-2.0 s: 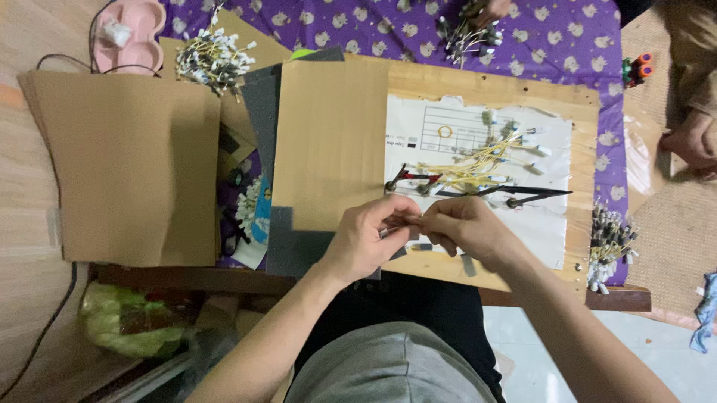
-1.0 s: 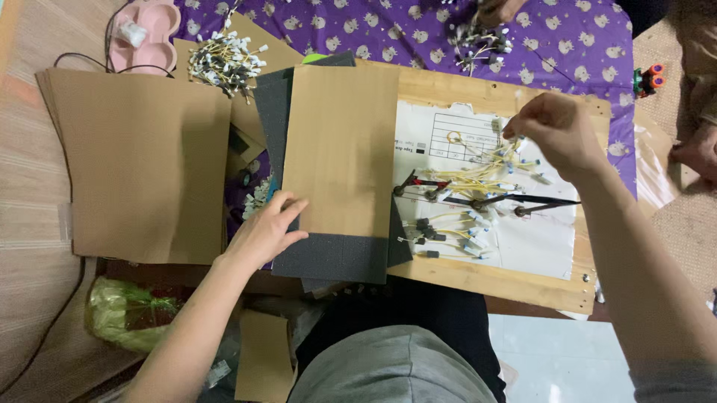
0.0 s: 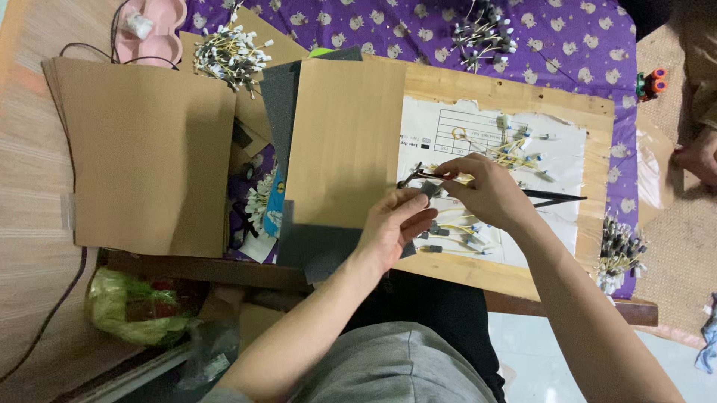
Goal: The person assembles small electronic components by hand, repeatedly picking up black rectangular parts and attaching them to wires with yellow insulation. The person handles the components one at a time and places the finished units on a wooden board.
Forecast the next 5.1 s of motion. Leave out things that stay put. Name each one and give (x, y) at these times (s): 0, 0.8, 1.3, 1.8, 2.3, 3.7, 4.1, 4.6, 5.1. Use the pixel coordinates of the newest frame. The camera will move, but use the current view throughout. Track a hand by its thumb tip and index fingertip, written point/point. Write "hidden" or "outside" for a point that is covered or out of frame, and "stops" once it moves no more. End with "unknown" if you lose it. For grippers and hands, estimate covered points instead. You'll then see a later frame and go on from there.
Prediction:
yellow wire with white connectors: (439, 176) (441, 173) (436, 190) (427, 193) (427, 219) hidden hidden hidden hidden
black rectangular foam piece: (429, 189) (433, 176) (428, 196) (427, 191) (426, 220) hidden hidden hidden hidden
yellow wire with white connectors: hidden hidden hidden hidden hidden (487, 169) (426, 173) (469, 182) (429, 176)
black rectangular foam piece: hidden hidden hidden hidden hidden (288, 204) (331, 195) (344, 200) (359, 205)
left hand: (421, 199)/(420, 194) (423, 183)/(431, 196) (430, 200)/(437, 180) (396, 171)/(419, 161) (420, 227)/(428, 205) (303, 212)/(278, 202) (345, 198)/(326, 195) (339, 210)/(334, 205) (350, 211)/(348, 211)
right hand: (444, 185)/(438, 170) (444, 174)/(445, 168) (445, 194)/(447, 189) (444, 200)/(447, 200) (444, 224)/(447, 222) (491, 166)/(496, 155) (462, 180)/(459, 178) (495, 191)/(486, 175) (427, 183)/(420, 175)

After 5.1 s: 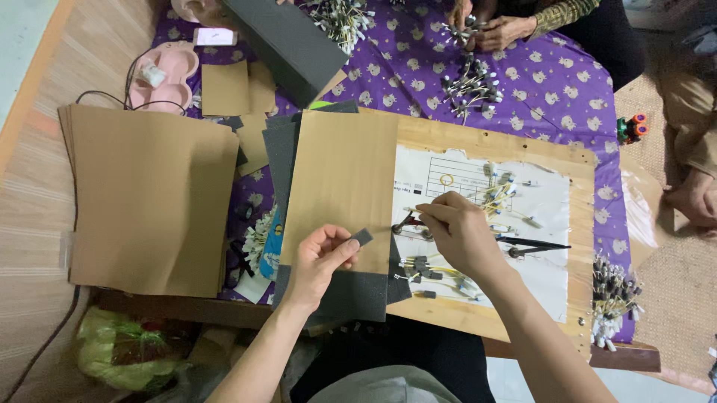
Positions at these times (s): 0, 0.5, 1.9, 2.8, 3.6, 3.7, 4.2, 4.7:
yellow wire with white connectors: (428, 210) (423, 217) (432, 227) (423, 239) (421, 251) (417, 254) hidden hidden
black rectangular foam piece: (362, 237) (407, 238) (425, 228) (422, 236) (427, 252) hidden hidden hidden
left hand: (354, 243)/(352, 243) (398, 244)/(398, 243) (419, 237)/(435, 255) (405, 228)/(417, 209) (425, 261)/(431, 233) (424, 259)/(429, 245) (389, 253)/(395, 241) (381, 299)/(387, 279)
right hand: (427, 217)/(420, 209) (425, 227)/(419, 212) (442, 227)/(442, 221) (444, 250)/(445, 244) (442, 253)/(445, 265) (438, 257)/(439, 266) (493, 190)/(490, 185) (526, 142)/(529, 131)

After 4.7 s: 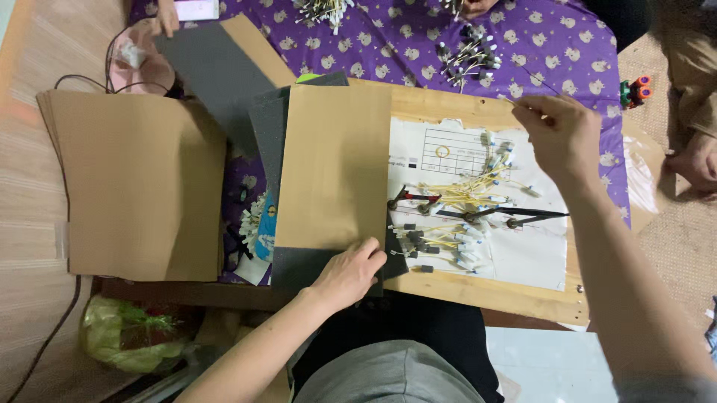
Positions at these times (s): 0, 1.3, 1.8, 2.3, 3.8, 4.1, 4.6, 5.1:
yellow wire with white connectors: (515, 103) (420, 191) (426, 196) (425, 211) (408, 229) hidden hidden hidden
yellow wire with white connectors: hidden hidden hidden hidden hidden hidden (485, 127) (412, 180)
left hand: (373, 280)/(378, 260) (405, 206)/(407, 205) (408, 208)/(414, 209) (397, 200)/(420, 203) (419, 230)/(420, 224) (381, 231)/(386, 220) (358, 276)/(361, 251) (369, 274)/(355, 246)
right hand: (517, 114)/(520, 102) (427, 202)/(418, 186) (431, 200)/(431, 194) (432, 215)/(432, 208) (491, 158)/(485, 151) (490, 169)/(484, 169) (495, 148)/(493, 137) (417, 186)/(417, 182)

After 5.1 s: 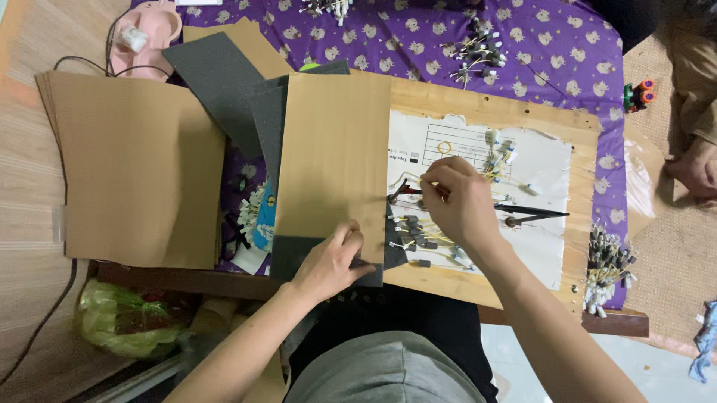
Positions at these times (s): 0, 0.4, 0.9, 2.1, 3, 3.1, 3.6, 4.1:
yellow wire with white connectors: (419, 178) (417, 178) (427, 193) (430, 192) (414, 210) (415, 216) (414, 232) hidden
black rectangular foam piece: (361, 263) (370, 247) (384, 236) (427, 190) (420, 209) (419, 213) (416, 234) hidden
left hand: (371, 270)/(359, 242) (384, 256)/(366, 233) (386, 242)/(371, 233) (413, 211)/(424, 231) (406, 206)/(419, 192) (388, 195)/(409, 189) (415, 241)/(419, 221) (414, 230)/(416, 216)
right hand: (423, 184)/(423, 180) (430, 189)/(430, 185) (435, 204)/(431, 188) (443, 192)/(443, 182) (436, 225)/(439, 217) (437, 227)/(438, 218) (430, 238)/(432, 240) (495, 170)/(491, 160)

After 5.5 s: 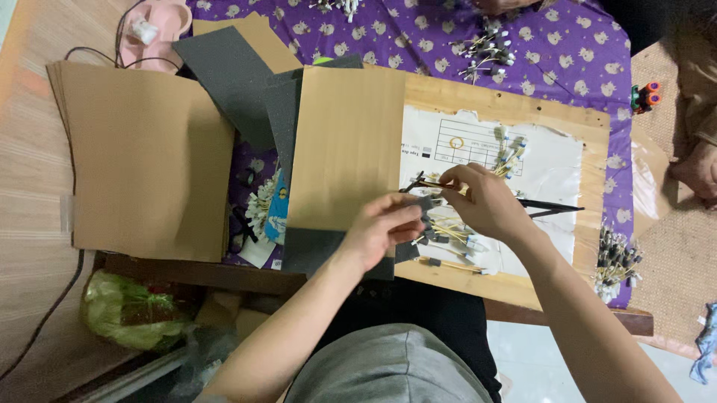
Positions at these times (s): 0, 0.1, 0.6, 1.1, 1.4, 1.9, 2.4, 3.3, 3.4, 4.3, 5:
yellow wire with white connectors: (437, 185) (439, 183) (438, 180) (444, 189) (438, 187) (431, 204) (431, 213) hidden hidden hidden hidden
black rectangular foam piece: (425, 204) (433, 195) (435, 189) (438, 192) (435, 179) (435, 203) (437, 214) hidden hidden hidden hidden
black rectangular foam piece: hidden hidden hidden hidden hidden hidden hidden hidden hidden (389, 210) (428, 198)
left hand: (412, 208)/(413, 198) (423, 204)/(425, 198) (428, 195)/(429, 194) (431, 197)/(437, 213) (400, 169)/(436, 191) (428, 209)/(435, 187) (437, 225)/(442, 186) (358, 243)/(368, 223) (351, 251)/(364, 230) (393, 217)/(387, 205) (416, 208)/(414, 202)
right hand: (445, 193)/(445, 181) (446, 192)/(445, 179) (446, 190)/(444, 178) (451, 190)/(453, 183) (453, 198)/(454, 192) (452, 219)/(455, 211) (453, 218)/(451, 221) (494, 166)/(491, 170) (498, 162)/(496, 163) (430, 186)/(435, 179) (441, 185)/(435, 182)

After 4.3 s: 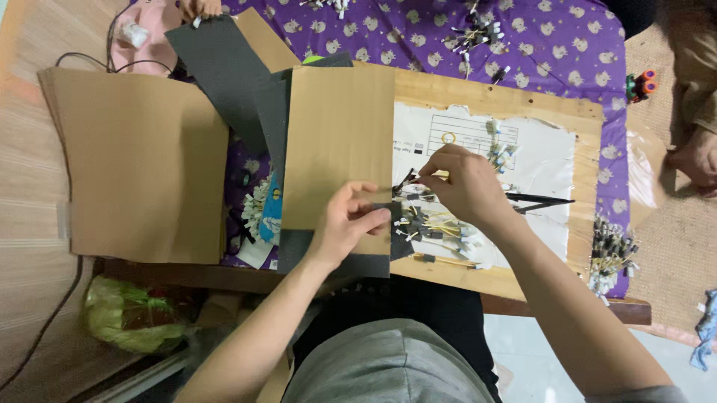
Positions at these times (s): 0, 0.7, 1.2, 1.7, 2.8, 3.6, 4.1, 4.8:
yellow wire with white connectors: (426, 177) (424, 176) (430, 181) (429, 186) (416, 205) hidden hidden hidden
black rectangular foam piece: (379, 206) (418, 193) (425, 187) (427, 190) (423, 202) hidden hidden hidden
left hand: (383, 213)/(377, 201) (406, 203)/(404, 197) (420, 195)/(416, 194) (421, 189)/(418, 200) (391, 178)/(407, 165) (417, 211)/(420, 195) (343, 252)/(353, 226) (345, 253)/(324, 236)
right hand: (419, 180)/(424, 174) (430, 179)/(424, 177) (439, 186)/(432, 176) (436, 195)/(434, 184) (437, 214)/(441, 206) (480, 161)/(478, 157) (465, 165)/(468, 162) (449, 157)/(445, 150)

